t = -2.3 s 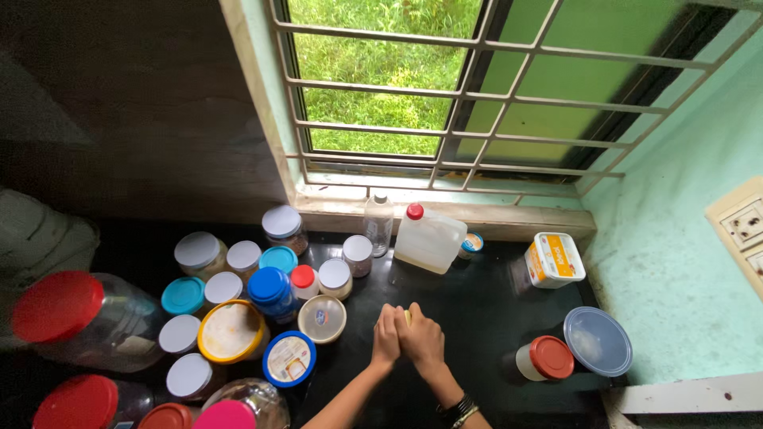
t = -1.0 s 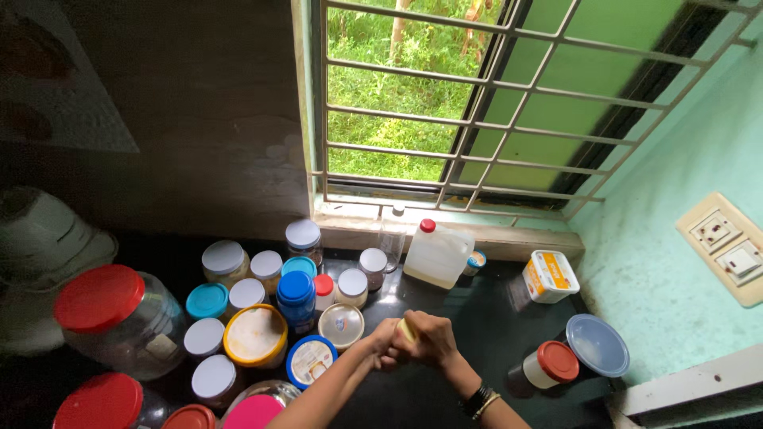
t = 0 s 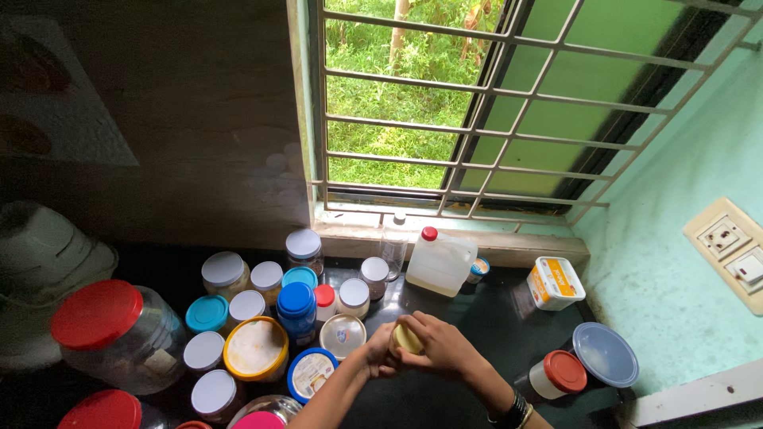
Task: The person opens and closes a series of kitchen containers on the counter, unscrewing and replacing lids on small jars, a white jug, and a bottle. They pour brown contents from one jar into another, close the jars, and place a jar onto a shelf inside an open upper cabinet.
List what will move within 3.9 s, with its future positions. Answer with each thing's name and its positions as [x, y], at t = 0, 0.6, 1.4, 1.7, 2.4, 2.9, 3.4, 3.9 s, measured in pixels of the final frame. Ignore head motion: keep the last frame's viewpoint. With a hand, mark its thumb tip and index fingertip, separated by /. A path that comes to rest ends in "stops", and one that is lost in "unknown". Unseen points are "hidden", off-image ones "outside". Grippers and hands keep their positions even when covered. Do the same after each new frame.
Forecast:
small clear jar with brown contents: [399, 346] [399, 339] [389, 329] [394, 331] [400, 343] [396, 349] [399, 355] [411, 354]
small yellow lid: [408, 338] [420, 322] [485, 313] [451, 312] [408, 335] [403, 343] [406, 352] [420, 343]
left hand: [402, 318]/[403, 347] [399, 318]/[416, 341] [385, 303]/[402, 322] [388, 307]/[408, 325] [399, 312]/[415, 338] [396, 318]/[413, 343] [398, 320]/[412, 348] [416, 325]/[428, 352]
right hand: [399, 353]/[402, 322] [418, 344]/[414, 306] [501, 313]/[473, 307] [468, 311]/[450, 302] [402, 350]/[404, 317] [405, 365]/[390, 330] [413, 364]/[389, 345] [410, 345]/[423, 328]

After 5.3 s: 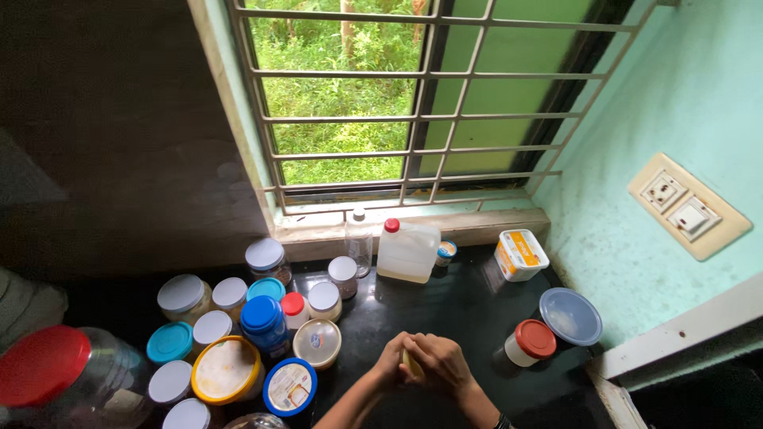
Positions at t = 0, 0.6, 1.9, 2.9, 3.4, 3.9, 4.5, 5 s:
small clear jar with brown contents: [408, 365] [430, 383] [539, 399] [541, 385] stops
small yellow lid: [411, 361] [435, 375] [541, 391] [545, 382] stops
small blue labelled tub: [444, 256] [444, 256] [444, 256] [444, 256] [443, 269] [435, 301] [424, 292] [424, 289]
small blue lid with label: [446, 249] [446, 249] [446, 249] [446, 249] [448, 262] [443, 293] [427, 279] [427, 277]
left hand: [411, 332]/[422, 347] [425, 355]/[437, 369] [460, 356]/[463, 369] [405, 314]/[409, 317] [409, 316]/[402, 309] [449, 318]/[433, 305] [438, 296]/[417, 285] [439, 291]/[417, 274]
right hand: [399, 364]/[407, 340] [426, 368]/[438, 360] [528, 393]/[551, 377] [434, 268]/[440, 255] [447, 280]/[450, 275] [448, 308]/[453, 293] [435, 288]/[436, 278] [438, 282]/[436, 281]

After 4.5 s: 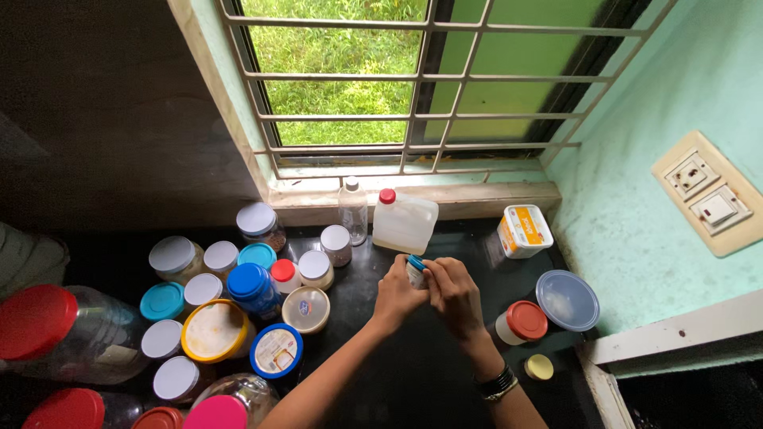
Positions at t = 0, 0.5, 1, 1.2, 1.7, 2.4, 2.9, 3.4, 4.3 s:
small blue lid with label: [417, 263] [417, 261] [419, 260] [419, 260] [425, 265] [453, 260] [467, 270] [447, 272] [425, 277]
left hand: [432, 277]/[411, 263] [432, 273]/[411, 253] [439, 271]/[413, 257] [438, 274]/[412, 254] [433, 285]/[415, 254] [437, 299]/[421, 261] stops
right hand: [427, 271]/[429, 261] [430, 265]/[429, 263] [433, 259]/[431, 262] [434, 260]/[432, 262] [443, 257]/[436, 260] [476, 252]/[460, 256] [484, 275]/[473, 277] [462, 281]/[453, 275] [432, 291]/[431, 280]

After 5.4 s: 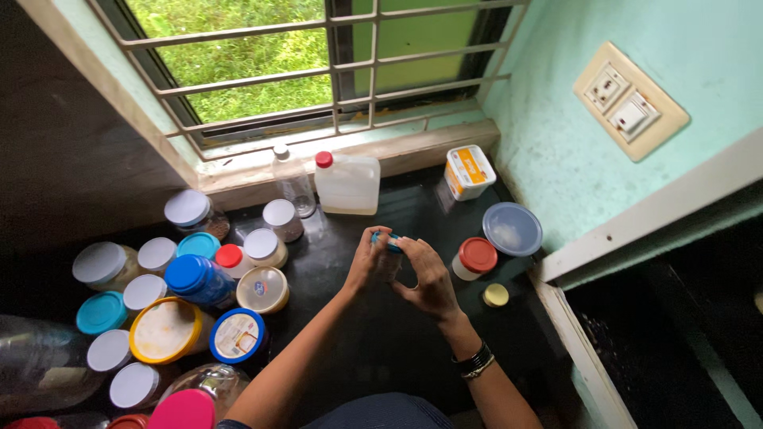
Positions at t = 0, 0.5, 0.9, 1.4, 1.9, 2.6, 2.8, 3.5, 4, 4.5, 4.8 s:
small blue labelled tub: [385, 257] [416, 289] [444, 309] [464, 331] [483, 325] [494, 331] [496, 335] [511, 331] [505, 323] hidden hidden
small blue lid with label: [386, 242] [422, 270] [449, 293] [461, 311] [487, 317] [500, 330] [501, 334] [515, 326] [513, 322] hidden hidden
left hand: [384, 237]/[389, 231] [406, 251]/[424, 258] [453, 285]/[449, 268] [462, 305]/[463, 305] [499, 330]/[482, 299] [488, 353]/[488, 290] [489, 353]/[486, 292] [462, 327]/[458, 296] [381, 298]/[376, 282] [348, 256]/[344, 244] [346, 257]/[342, 246]
right hand: [388, 278]/[399, 242] [415, 308]/[434, 266] [436, 321]/[463, 295] [447, 340]/[479, 310] [474, 340]/[500, 318] [481, 349]/[501, 314] [480, 343]/[500, 314] [494, 323]/[528, 310] [411, 288]/[418, 290] [360, 190]/[368, 168] [368, 177]/[372, 162]

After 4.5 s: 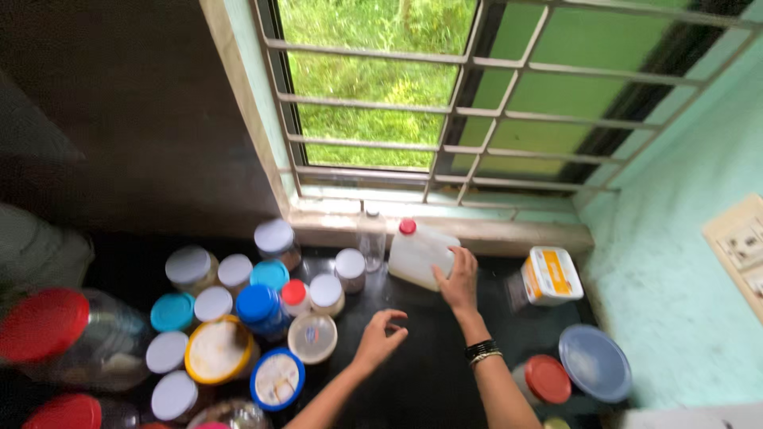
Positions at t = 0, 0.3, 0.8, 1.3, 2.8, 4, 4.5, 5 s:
white plastic jug: [422, 257] [421, 259] [418, 303] [411, 321] [401, 336] [403, 334] [406, 328] [407, 329]
red jug cap: [408, 226] [407, 229] [429, 262] [427, 290] [429, 300] hidden hidden hidden
left hand: [404, 331]/[403, 316] [401, 330]/[400, 317] [408, 304]/[400, 297] [426, 317]/[400, 288] [428, 305]/[427, 295] [407, 293]/[412, 281] [422, 295]/[409, 288] [417, 294]/[410, 289]
right hand: [435, 267]/[450, 248] [445, 254]/[453, 241] [410, 314]/[424, 312] [436, 314]/[443, 302] [426, 308]/[434, 298] [420, 289]/[432, 292] stops

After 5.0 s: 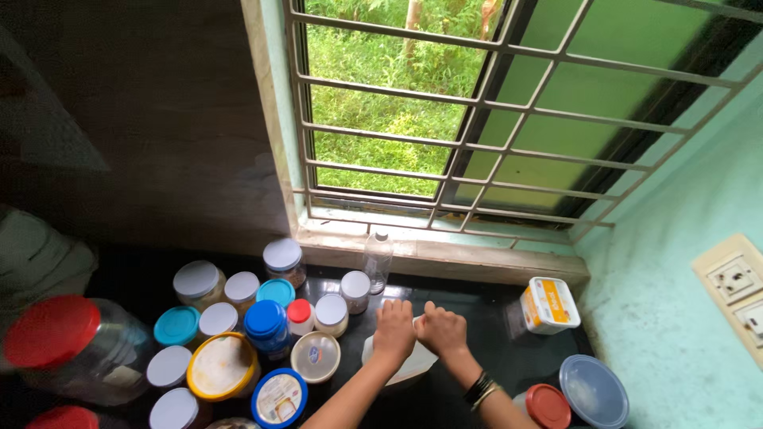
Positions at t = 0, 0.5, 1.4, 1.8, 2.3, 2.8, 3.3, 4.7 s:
red jug cap: hidden hidden [430, 332] [427, 332] [428, 330] [428, 331] [428, 329] [467, 341]
right hand: [421, 317]/[429, 319] [415, 319]/[423, 321] [417, 336]/[428, 317] [420, 340]/[422, 319] [422, 339]/[425, 318] [420, 333]/[428, 320] [418, 334]/[430, 322] [453, 337]/[471, 330]

